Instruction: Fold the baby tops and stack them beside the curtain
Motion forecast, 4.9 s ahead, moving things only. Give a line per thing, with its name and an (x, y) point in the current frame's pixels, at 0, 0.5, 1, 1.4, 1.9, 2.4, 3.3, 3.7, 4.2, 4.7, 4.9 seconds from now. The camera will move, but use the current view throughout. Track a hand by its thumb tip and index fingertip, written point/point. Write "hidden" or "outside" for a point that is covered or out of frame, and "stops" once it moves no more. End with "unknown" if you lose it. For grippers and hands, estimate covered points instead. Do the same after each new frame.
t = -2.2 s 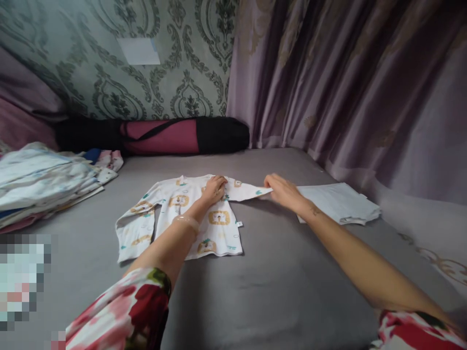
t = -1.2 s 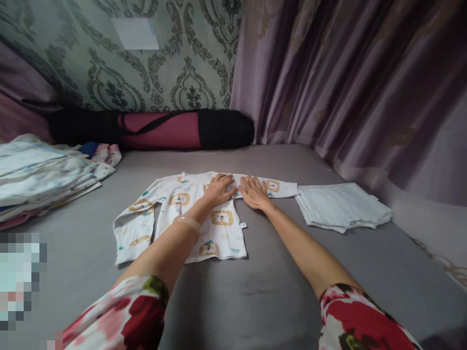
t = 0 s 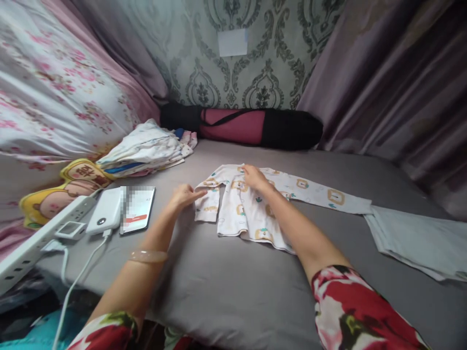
left hand: (208, 191)/(194, 200) (190, 177)/(194, 175) (172, 175)/(177, 173) (183, 173)/(181, 175) (178, 166)/(170, 167) (181, 167)/(182, 165) (193, 172)/(190, 165) (201, 182)/(201, 185) (195, 187)/(199, 190) (180, 181)/(183, 180) (179, 182)/(184, 178)
right hand: (247, 170)/(242, 169) (225, 170)/(228, 165) (223, 174)/(226, 166) (223, 174)/(224, 166) (221, 174)/(225, 166) (221, 173)/(225, 167) (223, 174)/(225, 166) (207, 173)/(203, 173) (197, 176)/(202, 167) unknown

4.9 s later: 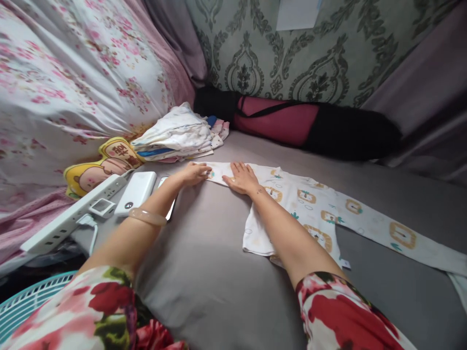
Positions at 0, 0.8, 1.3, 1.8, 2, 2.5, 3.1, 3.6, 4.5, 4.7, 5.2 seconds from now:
white long-sleeved baby top with lion print: (298, 214) (293, 222) (295, 225) (294, 227) (293, 225) (297, 226) (298, 226) (296, 224) (293, 224) (291, 222) (290, 219)
right hand: (224, 177)/(232, 164) (353, 249)/(346, 253) (338, 289)/(344, 302) (345, 290)/(334, 267) (345, 294)/(328, 277) (362, 240)/(351, 233) (366, 226)/(350, 220) (346, 220)/(335, 213) (245, 246)/(243, 243) (229, 235)/(231, 233) (233, 240)/(233, 246)

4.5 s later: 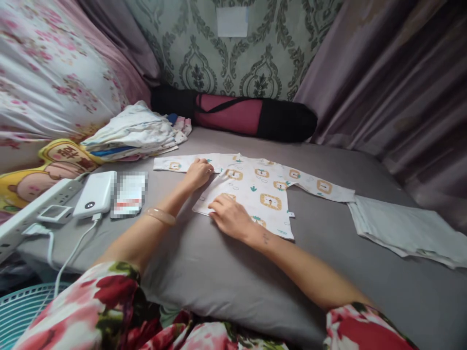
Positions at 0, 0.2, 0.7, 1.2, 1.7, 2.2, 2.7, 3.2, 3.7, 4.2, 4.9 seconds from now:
left hand: (212, 171)/(214, 173) (211, 168)/(212, 172) (200, 164)/(210, 161) (225, 182)/(224, 172) (208, 203)/(212, 191) (219, 220)/(226, 219) (215, 219)/(218, 222) (244, 192)/(247, 184) (221, 197)/(218, 183) (230, 184)/(229, 185) (279, 177)/(277, 168)
right hand: (212, 213)/(212, 212) (200, 210)/(202, 209) (202, 211)/(204, 217) (227, 175)/(230, 166) (250, 258)/(238, 239) (285, 239)/(272, 231) (293, 237)/(280, 238) (249, 192)/(247, 181) (265, 214)/(263, 198) (298, 216)/(287, 211) (303, 202)/(295, 195)

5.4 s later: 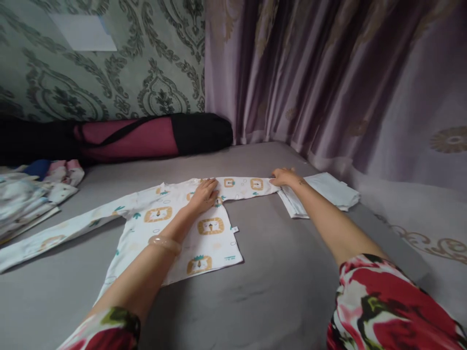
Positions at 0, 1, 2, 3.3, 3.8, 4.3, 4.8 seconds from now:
white long-sleeved baby top with lion print: (178, 226) (180, 225) (183, 224) (189, 223) stops
left hand: (217, 191)/(219, 183) (225, 203)/(218, 178) (152, 177)/(162, 188) (150, 194)/(148, 182) (155, 196)/(159, 186) (169, 196)/(167, 186) (174, 196)/(167, 187)
right hand: (272, 181)/(272, 177) (244, 139)/(247, 141) (146, 183)/(157, 189) unknown

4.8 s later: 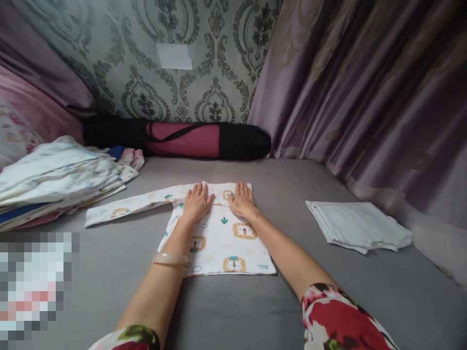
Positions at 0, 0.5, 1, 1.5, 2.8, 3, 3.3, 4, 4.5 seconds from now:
white long-sleeved baby top with lion print: (217, 224) (218, 223) (217, 223) (215, 223) (212, 222) (211, 222) (207, 220) (212, 225) (217, 225)
left hand: (212, 196)/(206, 186) (210, 195)/(201, 186) (211, 199)/(202, 188) (156, 189)/(150, 189) unknown
right hand: (230, 195)/(238, 184) (241, 193)/(247, 184) (227, 191)/(234, 182) (212, 193)/(217, 184) (179, 195)/(182, 197) (178, 199)/(179, 192) (172, 199)/(179, 188) (218, 175)/(207, 186) (228, 185)/(228, 184)

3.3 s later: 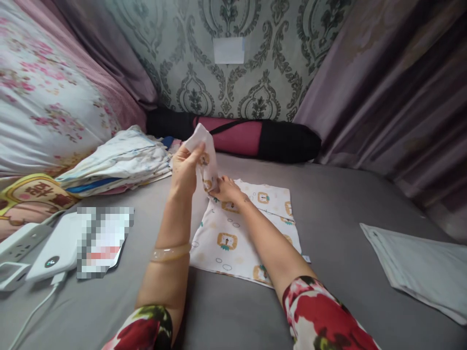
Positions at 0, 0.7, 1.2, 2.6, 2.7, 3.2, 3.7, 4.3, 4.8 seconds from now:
left hand: (205, 143)/(203, 139) (245, 159)/(243, 153) (215, 185)/(215, 184) (218, 192)/(223, 181) (217, 191)/(223, 180) (238, 191)/(243, 185) (236, 193)/(230, 183) (236, 194)/(226, 181) (242, 192)/(235, 179)
right hand: (209, 193)/(215, 182) (256, 176)/(244, 185) (265, 188)/(265, 187) (276, 202)/(277, 196) (280, 203)/(280, 196) (241, 202)/(241, 185) (247, 199)/(250, 188) (266, 199)/(276, 190) (268, 194)/(272, 185)

